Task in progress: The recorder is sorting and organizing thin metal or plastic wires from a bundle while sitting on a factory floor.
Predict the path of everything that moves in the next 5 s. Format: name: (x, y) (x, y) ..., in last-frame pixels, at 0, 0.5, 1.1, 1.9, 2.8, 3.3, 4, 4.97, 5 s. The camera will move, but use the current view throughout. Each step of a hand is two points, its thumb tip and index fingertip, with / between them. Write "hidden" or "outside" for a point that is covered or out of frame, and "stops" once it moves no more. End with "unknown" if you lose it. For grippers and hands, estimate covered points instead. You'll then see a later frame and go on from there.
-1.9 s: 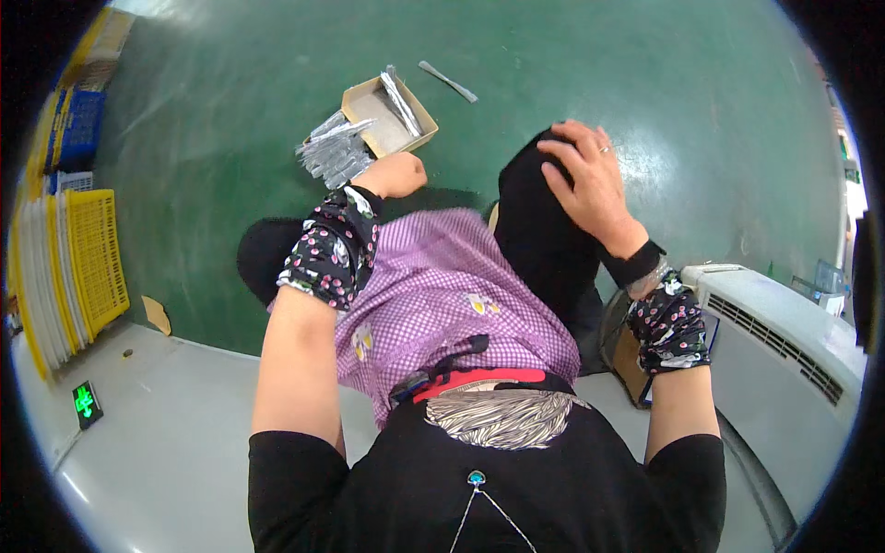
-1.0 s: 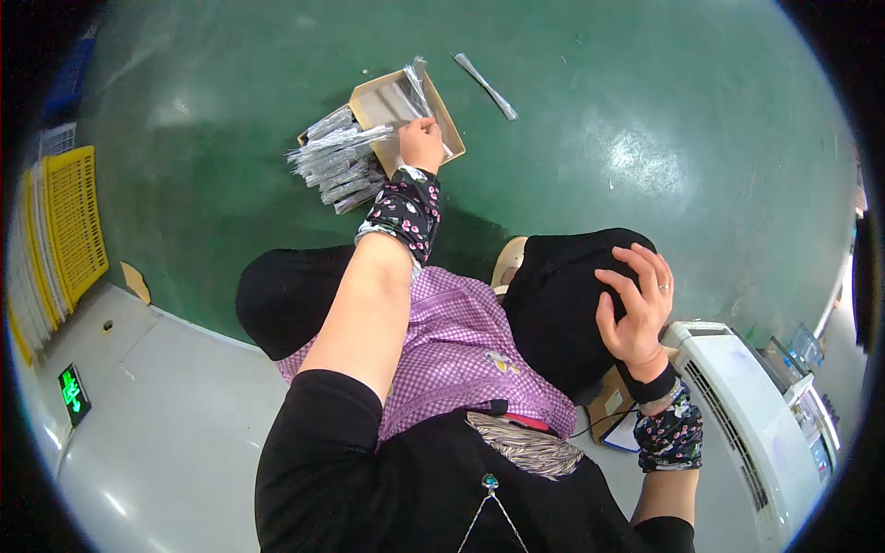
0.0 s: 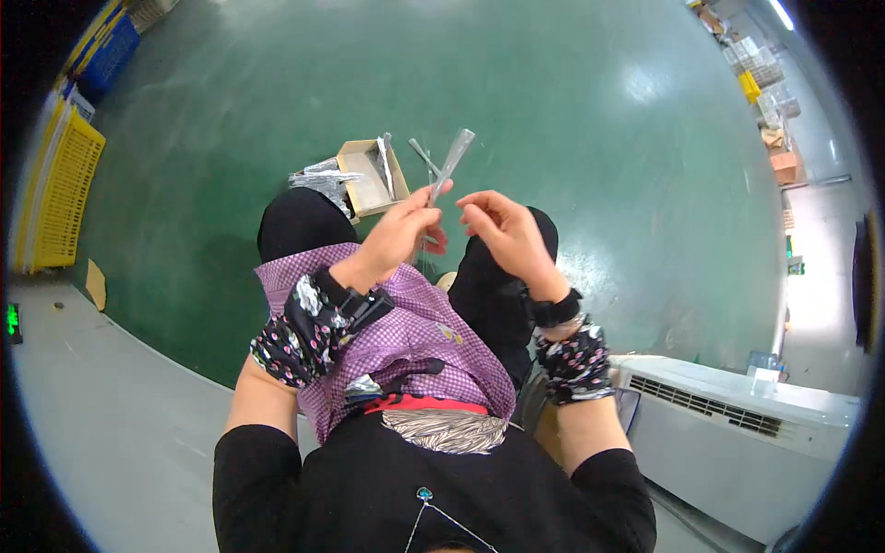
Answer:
bundle of thin silver wires: (438, 187) (445, 224) (443, 217) (464, 177) (477, 163) (481, 155) (501, 142) (477, 141) (477, 139)
thin silver wire strand: hidden hidden hidden hidden (479, 178) (497, 171) (506, 165) (582, 150) (567, 149)
left hand: (434, 212)/(449, 189) (442, 229)/(452, 194) (440, 221)/(454, 199) (443, 198)/(450, 198) (436, 191)/(448, 203) (445, 182)/(461, 202) (458, 177)/(469, 195) (438, 181)/(453, 187) (442, 177)/(459, 182)
right hand: (469, 211)/(462, 207) (449, 215)/(455, 215) (456, 206)/(455, 207) (460, 192)/(457, 192) (489, 171)/(473, 163) (515, 158)/(498, 149) (534, 150)/(520, 139) (602, 142)/(590, 129) (586, 138)/(573, 126)

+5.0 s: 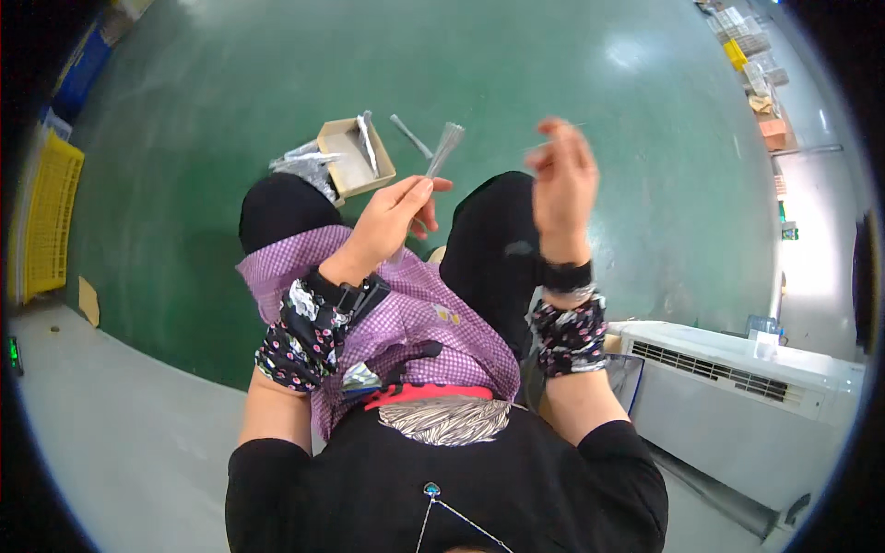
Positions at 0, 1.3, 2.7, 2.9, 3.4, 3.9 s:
bundle of thin silver wires: (427, 177) (427, 186) (414, 194) (407, 176) (405, 183) (403, 192)
thin silver wire strand: (545, 144) hidden (465, 275) (462, 265) stops
left hand: (429, 185)/(447, 185) (428, 190)/(432, 193) (445, 202)/(446, 209) (427, 177)/(438, 191) (419, 179)/(441, 189) (423, 190)/(442, 190)
right hand: (562, 132)/(548, 121) (460, 170)/(453, 168) (451, 214)/(438, 231) (450, 217)/(438, 233) (453, 214)/(435, 226) (447, 214)/(435, 226)

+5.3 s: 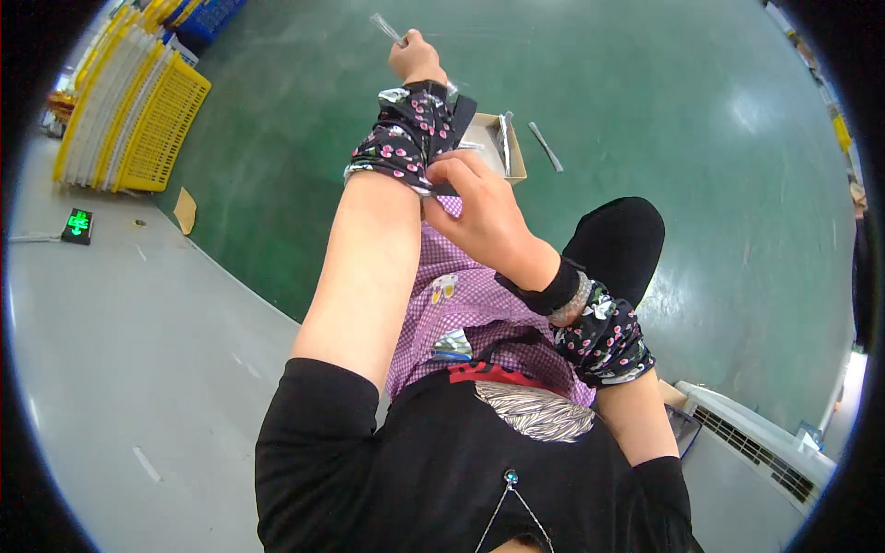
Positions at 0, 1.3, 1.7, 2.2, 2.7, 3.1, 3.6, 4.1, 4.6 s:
bundle of thin silver wires: (404, 44) (500, 78) (481, 72) (487, 67) (524, 106) (487, 60) (444, 59) (454, 63) (489, 64)
thin silver wire strand: hidden hidden (521, 103) (524, 110) (534, 97) (542, 87) (507, 52) (505, 37) (546, 50)
left hand: (410, 29)/(417, 37) (515, 74)/(507, 71) (493, 63)/(486, 72) (497, 66)/(487, 75) (537, 108)/(530, 105) (497, 49)/(495, 62) (449, 37)/(452, 49) (450, 38)/(456, 45) (490, 35)/(492, 43)
right hand: (429, 197)/(432, 168) (416, 230)/(401, 225) (450, 230)/(447, 207) (436, 212)/(409, 190) (402, 176)/(421, 173) (422, 142)/(441, 126) (448, 222)/(466, 181) (472, 193)/(473, 182) (445, 226)/(458, 215)

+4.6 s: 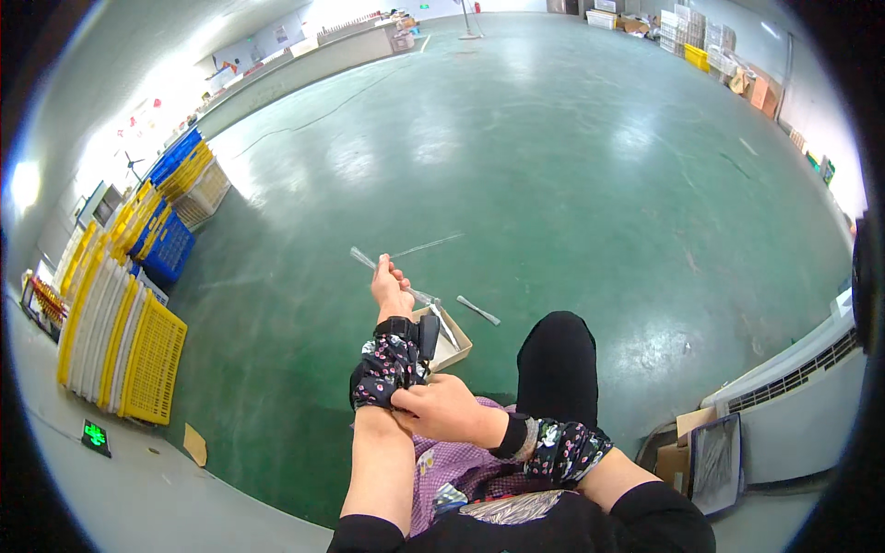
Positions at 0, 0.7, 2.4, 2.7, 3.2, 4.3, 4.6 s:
bundle of thin silver wires: (391, 278) (394, 271) (482, 434) (458, 409) (446, 358) stops
thin silver wire strand: (425, 245) (461, 287) (496, 359) (490, 361) (478, 378) stops
left hand: (382, 255)/(386, 259) (407, 258)/(411, 261) (498, 426)/(513, 419) (479, 387)/(477, 380) (468, 358)/(469, 354) stops
right hand: (402, 416)/(407, 405) (435, 353)/(427, 351) (488, 332)/(472, 347) (488, 346)/(480, 366) (481, 369)/(481, 387) (477, 379)/(477, 400) (477, 380)/(479, 400)

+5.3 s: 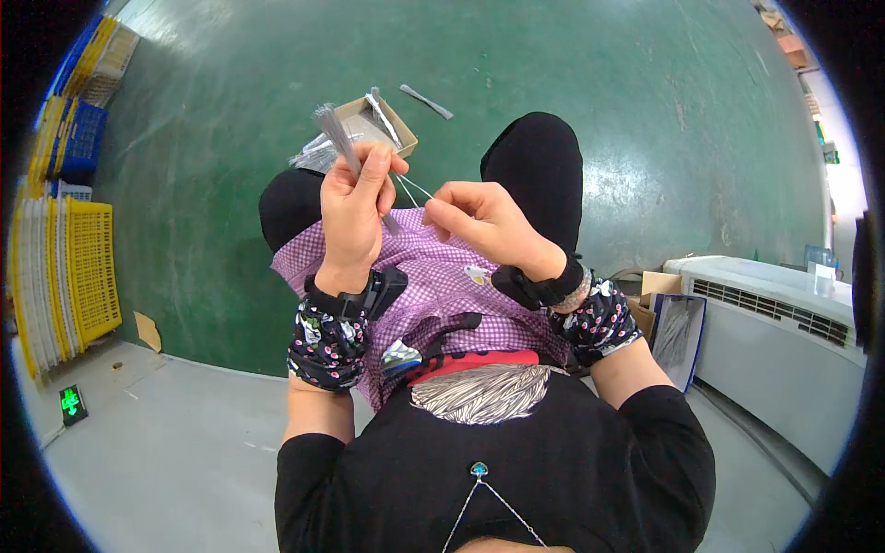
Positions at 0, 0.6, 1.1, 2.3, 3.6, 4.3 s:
bundle of thin silver wires: (357, 166) (371, 172) (369, 171) (345, 173) (338, 167) (339, 167)
left hand: (376, 151)/(389, 154) (413, 170)/(413, 152) (412, 168)/(412, 151) (373, 163)/(382, 160) (361, 152)/(369, 148) (364, 153)/(369, 148)
right hand: (430, 208)/(431, 224) (434, 202)/(431, 224) (435, 205)/(432, 227) (443, 212)/(442, 222) (438, 196)/(442, 200) (439, 208)/(449, 207)

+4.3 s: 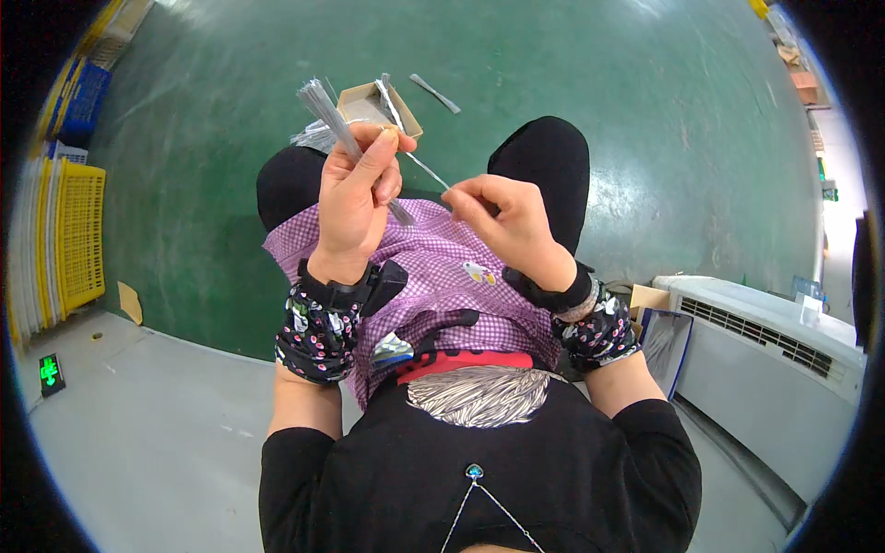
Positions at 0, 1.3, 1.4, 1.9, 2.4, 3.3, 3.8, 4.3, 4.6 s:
bundle of thin silver wires: (353, 149) (362, 151) (361, 151) (357, 156) (353, 158) (334, 158) (366, 160) (409, 170) (424, 156)
thin silver wire strand: (429, 170) (436, 170) (431, 167) (430, 168) (433, 171) (430, 177) (434, 189) (454, 184) hidden
left hand: (380, 138)/(386, 133) (392, 137)/(406, 135) (394, 138)/(405, 134) (383, 140)/(398, 136) (375, 142)/(391, 139) (341, 139)/(355, 136) (393, 155)/(407, 157) (446, 172)/(455, 168) (420, 154)/(450, 153)
right hand: (449, 203)/(459, 203) (458, 196)/(461, 197) (455, 201)/(460, 194) (460, 196)/(463, 187) (460, 199)/(461, 201) (464, 206)/(462, 223) (472, 208)/(465, 234) (450, 191)/(432, 198) (480, 156)/(467, 153)

